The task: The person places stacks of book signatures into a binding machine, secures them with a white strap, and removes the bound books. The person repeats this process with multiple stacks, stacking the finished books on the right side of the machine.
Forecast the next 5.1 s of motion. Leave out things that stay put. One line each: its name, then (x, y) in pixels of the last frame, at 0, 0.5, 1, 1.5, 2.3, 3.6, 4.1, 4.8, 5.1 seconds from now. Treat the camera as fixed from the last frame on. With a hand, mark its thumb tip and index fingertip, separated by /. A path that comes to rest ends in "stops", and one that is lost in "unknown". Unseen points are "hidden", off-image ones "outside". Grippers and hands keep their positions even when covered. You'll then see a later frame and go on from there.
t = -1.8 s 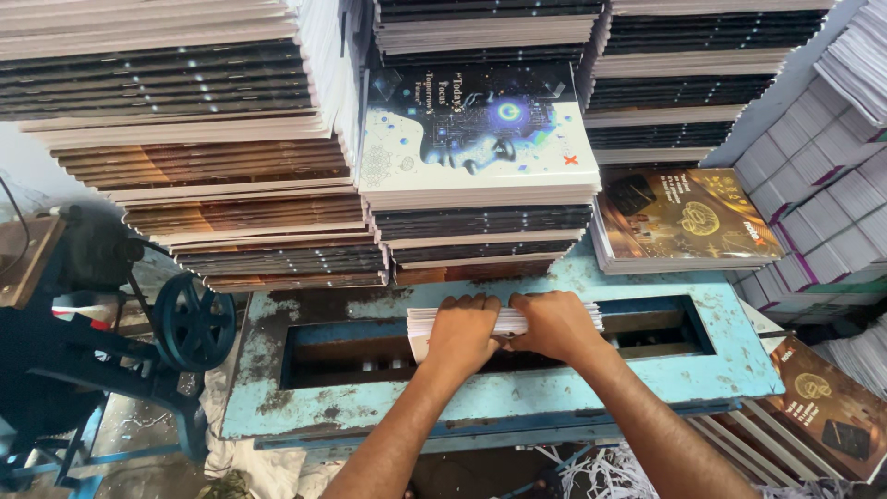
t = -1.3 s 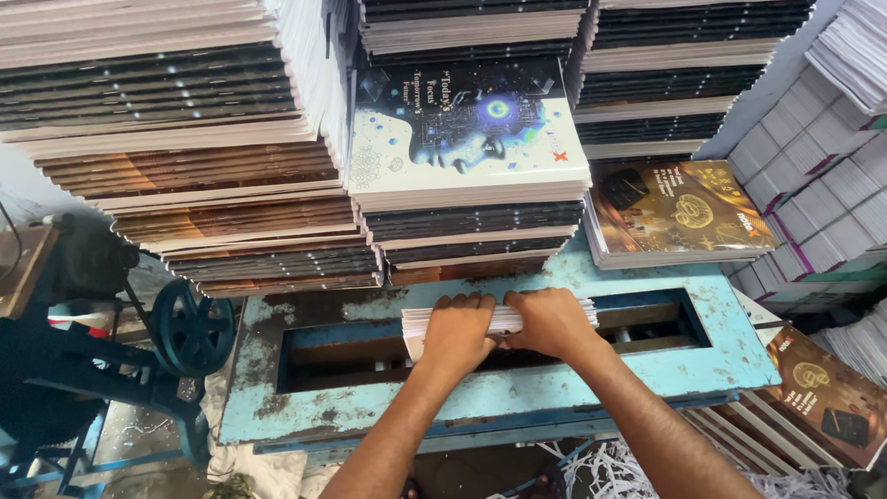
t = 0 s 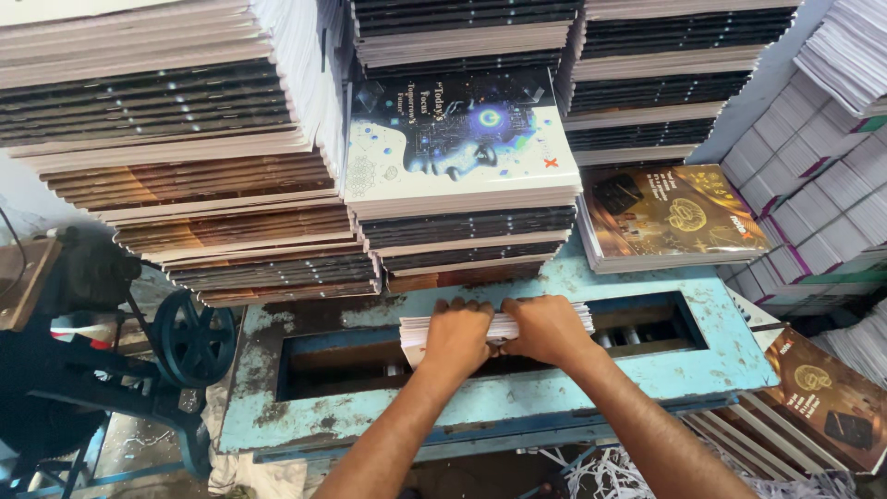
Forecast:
bundle of notebooks with blue face covers: (496, 331) (488, 332) (564, 277) (585, 311) (670, 359) (540, 318) (536, 321) stops
left hand: (492, 346)/(484, 317) (496, 348)/(480, 321) (526, 304)/(507, 266) (533, 305)/(531, 293) (613, 342)/(621, 338) (536, 336)/(523, 301) (496, 344)/(481, 287) (541, 334)/(537, 302) (541, 341)/(536, 317)
right hand: (506, 348)/(512, 317) (526, 333)/(533, 273) (666, 306)/(663, 268) (640, 333)/(636, 301) (714, 361)/(714, 343) (621, 325)/(661, 265) (612, 331)/(607, 285) (614, 331)/(613, 292) (688, 359)/(710, 349)

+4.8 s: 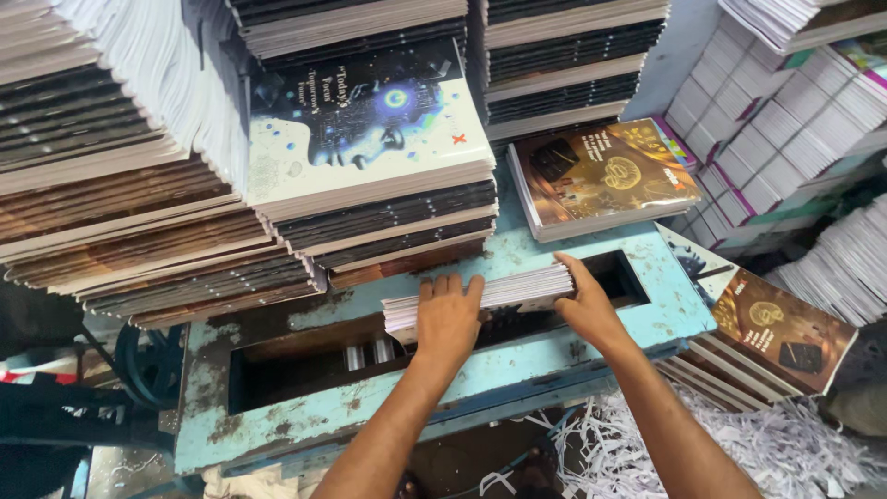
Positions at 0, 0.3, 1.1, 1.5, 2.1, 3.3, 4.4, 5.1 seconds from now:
right hand: (562, 301)/(557, 261) (633, 319)/(652, 307) (514, 422)/(515, 419) (507, 423)/(497, 420) (506, 428)/(493, 420) (509, 303)/(491, 265) (494, 322)/(494, 287) (491, 324)/(499, 296)

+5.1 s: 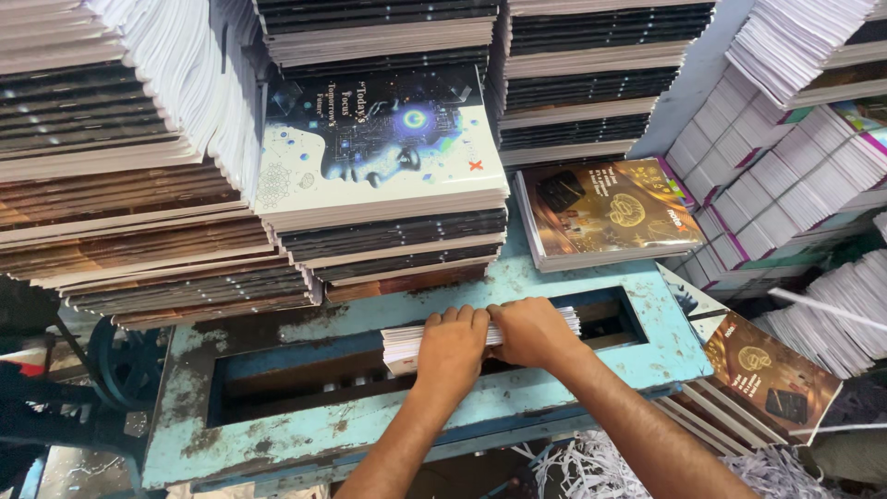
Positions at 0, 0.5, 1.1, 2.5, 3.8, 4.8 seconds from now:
right hand: (489, 351)/(500, 324) (489, 351)/(500, 323) (492, 351)/(500, 324) (492, 351)/(498, 322) (493, 351)/(499, 322) (593, 269)/(592, 258)

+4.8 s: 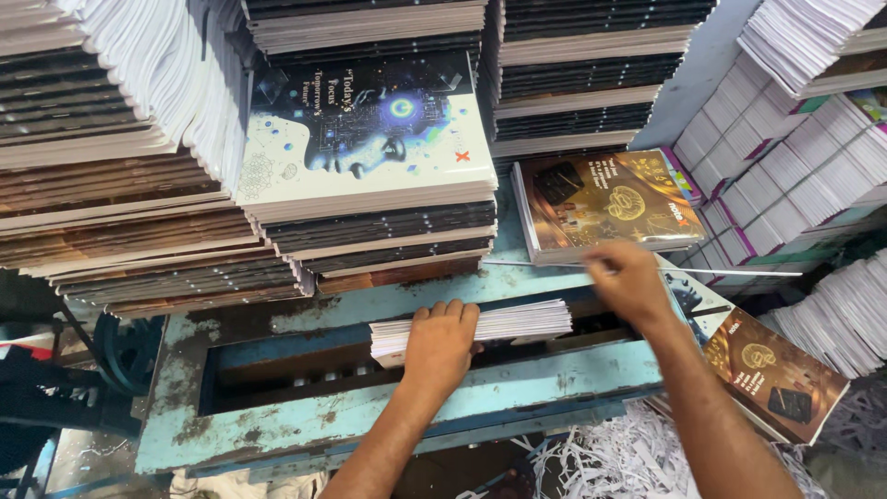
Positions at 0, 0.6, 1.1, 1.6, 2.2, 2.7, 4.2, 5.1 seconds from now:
bundle of notebooks with blue face covers: (471, 331) (470, 331) (470, 333) (470, 336) (471, 337) (470, 337) (493, 291) (436, 367)
thin white strap: (643, 269) (714, 286) (731, 368) hidden hidden hidden hidden hidden
left hand: (479, 348)/(470, 321) (477, 347)/(469, 321) (475, 347)/(468, 321) (475, 350)/(468, 323) (475, 349)/(467, 322) (476, 356)/(468, 313) (463, 319)/(440, 282) (393, 379)/(420, 347)
right hand: (586, 265)/(585, 253) (675, 285)/(674, 272) (757, 404)/(762, 400) (797, 433)/(814, 432) (518, 352)/(527, 290) (513, 346)/(512, 309) (578, 314)/(583, 257) (501, 418)/(493, 382)

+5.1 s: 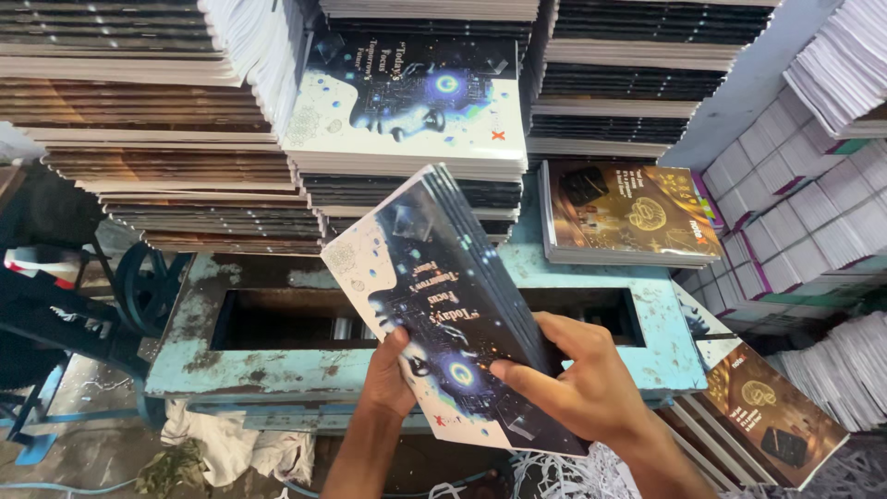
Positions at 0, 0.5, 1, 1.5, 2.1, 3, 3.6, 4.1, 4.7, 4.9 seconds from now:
bundle of notebooks with blue face covers: (450, 316) (526, 324) (636, 279) (671, 176) (636, 192) (629, 194) stops
left hand: (404, 332)/(432, 311) (478, 305)/(479, 288) (561, 253)/(532, 229) (515, 306)/(503, 280) (491, 315)/(482, 298) (445, 279)/(445, 273) (393, 190)/(383, 157) (414, 181)/(424, 119) (416, 168)/(436, 112) (422, 161)/(434, 98)
right hand: (504, 370)/(501, 339) (567, 356)/(558, 316) (658, 327)/(642, 309) (670, 214)/(666, 202) (636, 211)/(630, 210) (640, 187)/(635, 227) (516, 138)/(521, 167) (539, 120)/(519, 162) (555, 113)/(524, 150) (569, 106)/(533, 138)

